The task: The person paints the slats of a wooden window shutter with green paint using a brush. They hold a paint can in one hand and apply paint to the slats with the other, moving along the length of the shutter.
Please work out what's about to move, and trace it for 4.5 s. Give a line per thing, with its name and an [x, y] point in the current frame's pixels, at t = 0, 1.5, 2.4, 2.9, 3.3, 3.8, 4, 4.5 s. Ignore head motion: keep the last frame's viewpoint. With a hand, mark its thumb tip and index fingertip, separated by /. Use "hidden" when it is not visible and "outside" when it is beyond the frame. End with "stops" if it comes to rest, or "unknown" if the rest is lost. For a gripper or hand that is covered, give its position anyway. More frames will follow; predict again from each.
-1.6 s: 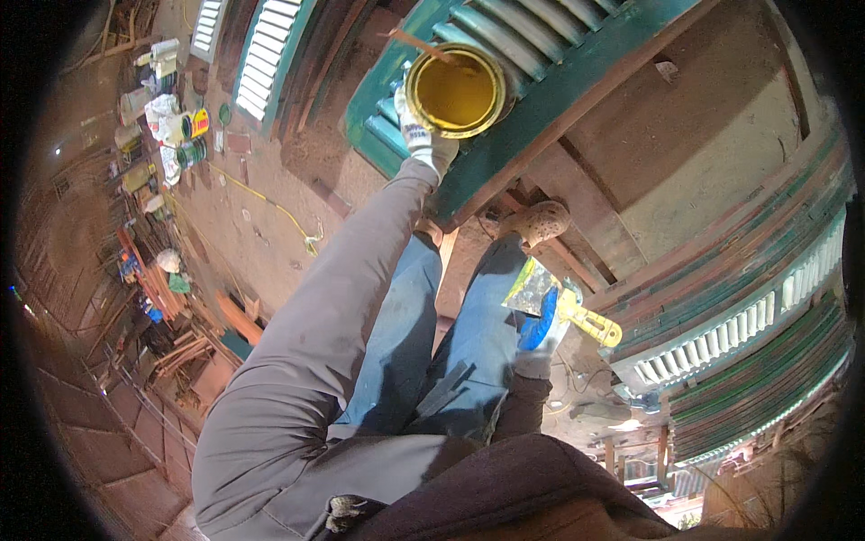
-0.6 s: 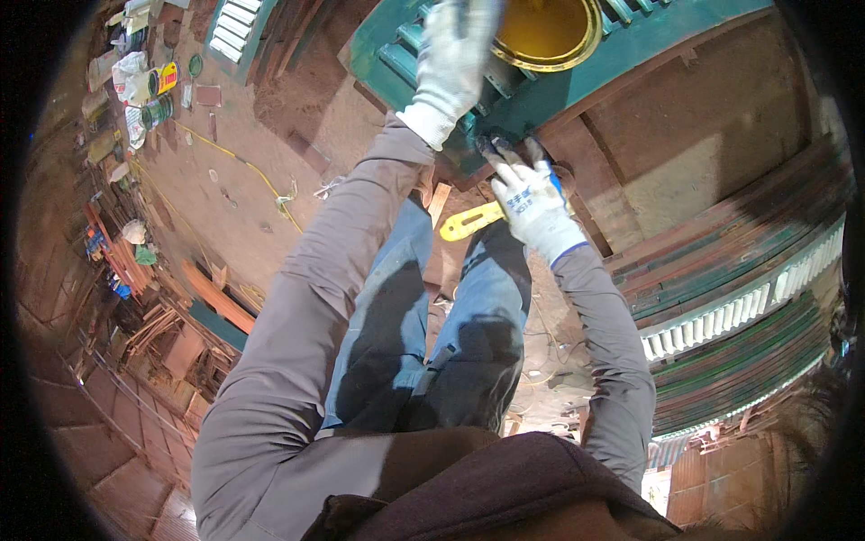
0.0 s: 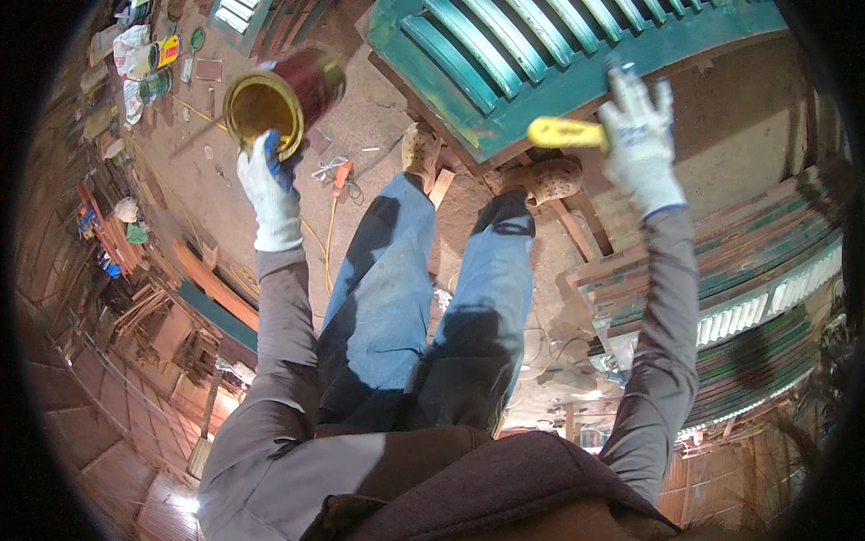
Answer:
maroon can of yellow filler with stir stick: [284, 100] [527, 54] [510, 50] [509, 51] [481, 76] [496, 87] [498, 88] [563, 34]
putty knife with yellow handle: [574, 134] [603, 239] [611, 256] [651, 288] [713, 270] [792, 190] [801, 171] [815, 115]
left hand: [278, 141]/[279, 133] [500, 64]/[468, 43] [484, 56]/[464, 40] [479, 48]/[456, 35] [437, 85]/[418, 74] [434, 125]/[406, 125] [437, 127]/[414, 132] [481, 94]/[503, 118]
right hand: [616, 138]/[610, 120] [597, 263]/[606, 248] [601, 280]/[611, 269] [635, 295]/[640, 290] [710, 258]/[705, 248] [789, 172]/[778, 163] [795, 157]/[786, 150] [801, 106]/[799, 98]

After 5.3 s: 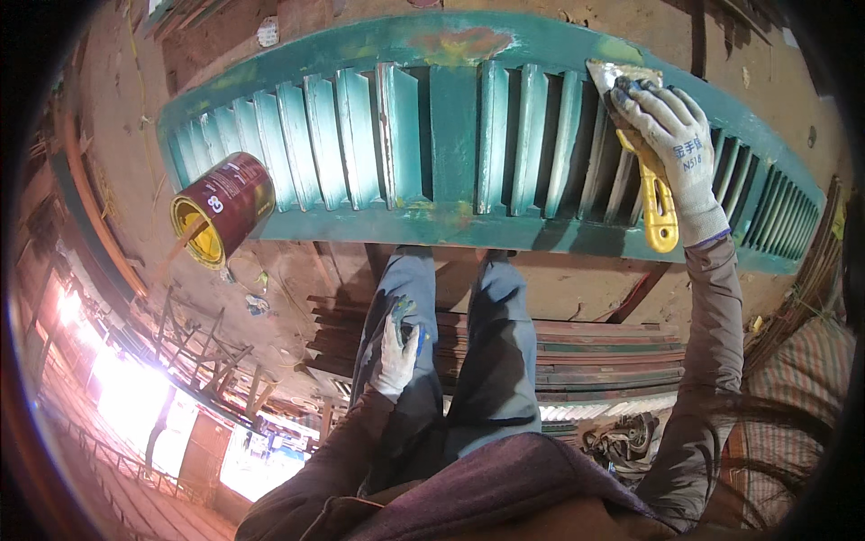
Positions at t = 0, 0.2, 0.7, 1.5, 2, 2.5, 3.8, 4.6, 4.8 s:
putty knife with yellow handle: [642, 156] [674, 162] [644, 155] [630, 139] [466, 105] [420, 58] [424, 33] [451, 333] [456, 339]
left hand: [417, 337]/[394, 314] [419, 325]/[390, 305] [416, 320]/[390, 301] [432, 311]/[407, 295] [424, 311]/[404, 292] [423, 304]/[400, 287] [421, 294]/[403, 278] [373, 282]/[339, 264] [281, 276]/[275, 254]
right hand: [629, 122]/[624, 98] [646, 129]/[636, 96] [632, 118]/[627, 94] [608, 105]/[597, 78] [438, 84]/[414, 64] [397, 46]/[371, 46] [399, 34]/[377, 31] [427, 321]/[435, 290] [431, 323]/[435, 295]

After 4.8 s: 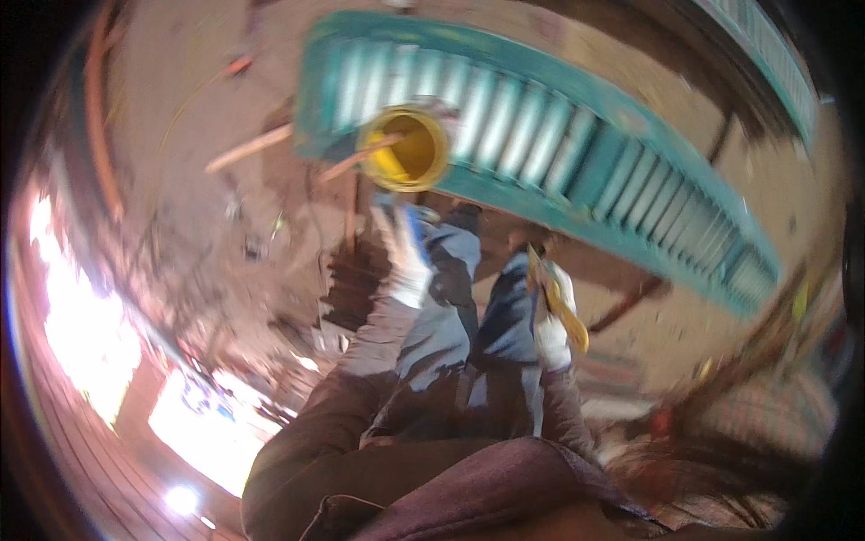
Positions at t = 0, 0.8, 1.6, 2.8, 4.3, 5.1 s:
maroon can of yellow filler with stir stick: [407, 146] [452, 138] [661, 235] [643, 227] [597, 178] [590, 174]
putty knife with yellow handle: [557, 300] [553, 332] [600, 376] [653, 306] [717, 325] [719, 332]
left hand: [409, 217]/[396, 195] [432, 170]/[427, 156] [655, 238]/[643, 222] [643, 233]/[625, 221] [606, 194]/[586, 176] [593, 188]/[579, 177]
right hand: [541, 286]/[547, 266] [544, 319]/[555, 312] [605, 363]/[609, 357] [665, 298]/[672, 286] [725, 324]/[733, 319] [727, 326]/[731, 319]

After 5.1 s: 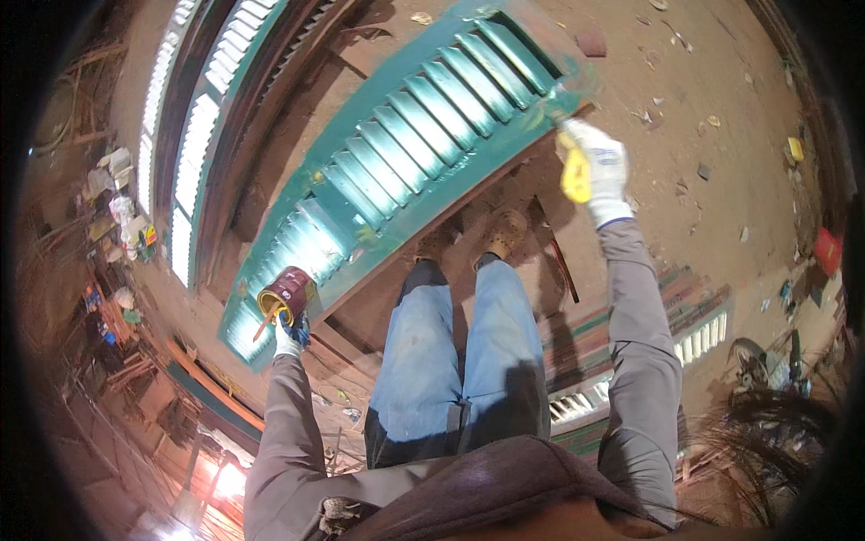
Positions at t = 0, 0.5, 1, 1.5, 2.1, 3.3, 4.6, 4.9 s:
maroon can of yellow filler with stir stick: [285, 296] [288, 285] [281, 276] [347, 229] [512, 429] [497, 449] stops
putty knife with yellow handle: [574, 165] [529, 194] [470, 310] [434, 396] [341, 395] [306, 354] [354, 484] [401, 513]
left hand: [279, 308]/[286, 302] [279, 298]/[288, 290] [274, 276]/[285, 277] [324, 196]/[328, 188] [529, 380]/[525, 377] [533, 359]/[537, 346] [359, 492]/[360, 484] [410, 521]/[406, 514]
right hand: [571, 140]/[565, 123] [536, 169]/[530, 145] [488, 313]/[493, 297] [429, 402]/[436, 403] [335, 396]/[330, 391] [305, 355]/[297, 343] [357, 482]/[354, 479] [358, 539]/[358, 535]

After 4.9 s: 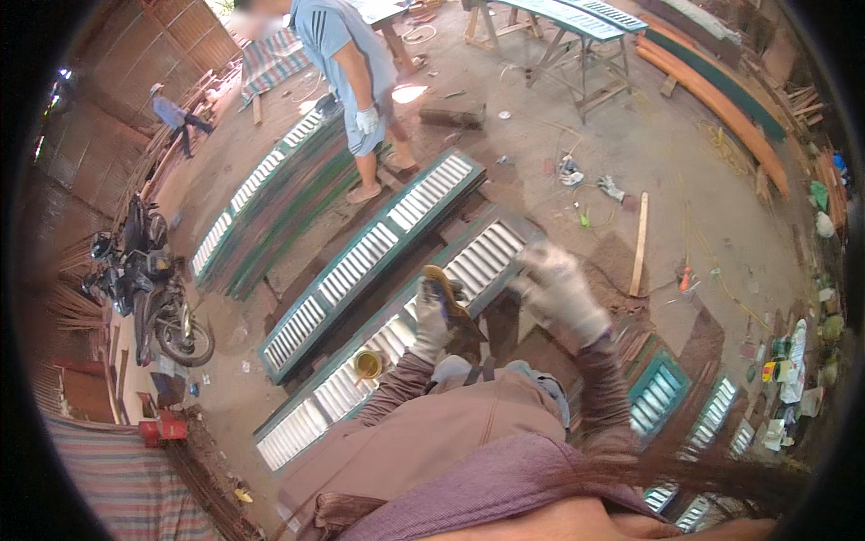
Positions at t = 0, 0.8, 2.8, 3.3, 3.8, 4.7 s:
putty knife with yellow handle: [446, 293] [387, 326] [464, 249] [479, 259] [517, 366] [529, 362]
green air blow gun on hose: [584, 216] [584, 216] [584, 216] [584, 216] [584, 216] [655, 217]
left hand: [426, 284]/[440, 277] [367, 311]/[375, 304] [452, 232]/[457, 233] [468, 246]/[464, 251] [527, 366]/[513, 363] [538, 364]/[527, 359]
right hand: [507, 289]/[514, 263] [722, 420]/[729, 425] unknown

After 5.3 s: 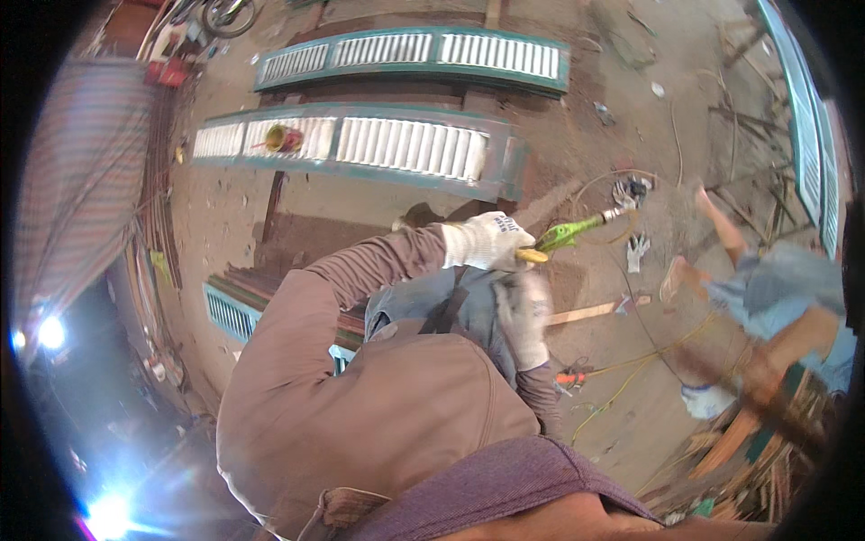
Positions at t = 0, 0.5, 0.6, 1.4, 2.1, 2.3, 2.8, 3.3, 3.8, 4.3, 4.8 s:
putty knife with yellow handle: [527, 254] [337, 224] [304, 212] [301, 338] [284, 319] [262, 306] [247, 337] [222, 297] [218, 248] [225, 256] [230, 221]
green air blow gun on hose: [560, 235] [411, 260] [431, 224] [401, 153] [341, 156] [278, 152] [231, 155] [230, 149] [268, 136] [396, 175] [398, 211]
left hand: [524, 269]/[516, 258] [355, 246]/[356, 241] [321, 216]/[321, 198] [302, 327]/[312, 335] [280, 334]/[287, 335] [260, 296]/[270, 301] [247, 326]/[254, 328] [221, 292]/[230, 298] [217, 241]/[225, 250] [224, 247]/[231, 257] [228, 215]/[229, 216]
right hand: [497, 291]/[511, 278] [422, 279]/[415, 259] [440, 234]/[440, 231] [384, 164]/[390, 162] [319, 194]/[331, 187] [271, 161]/[280, 154] [226, 166]/[234, 160] [218, 163]/[227, 160] [246, 151]/[251, 150] [369, 187]/[378, 189] [379, 215]/[389, 213]

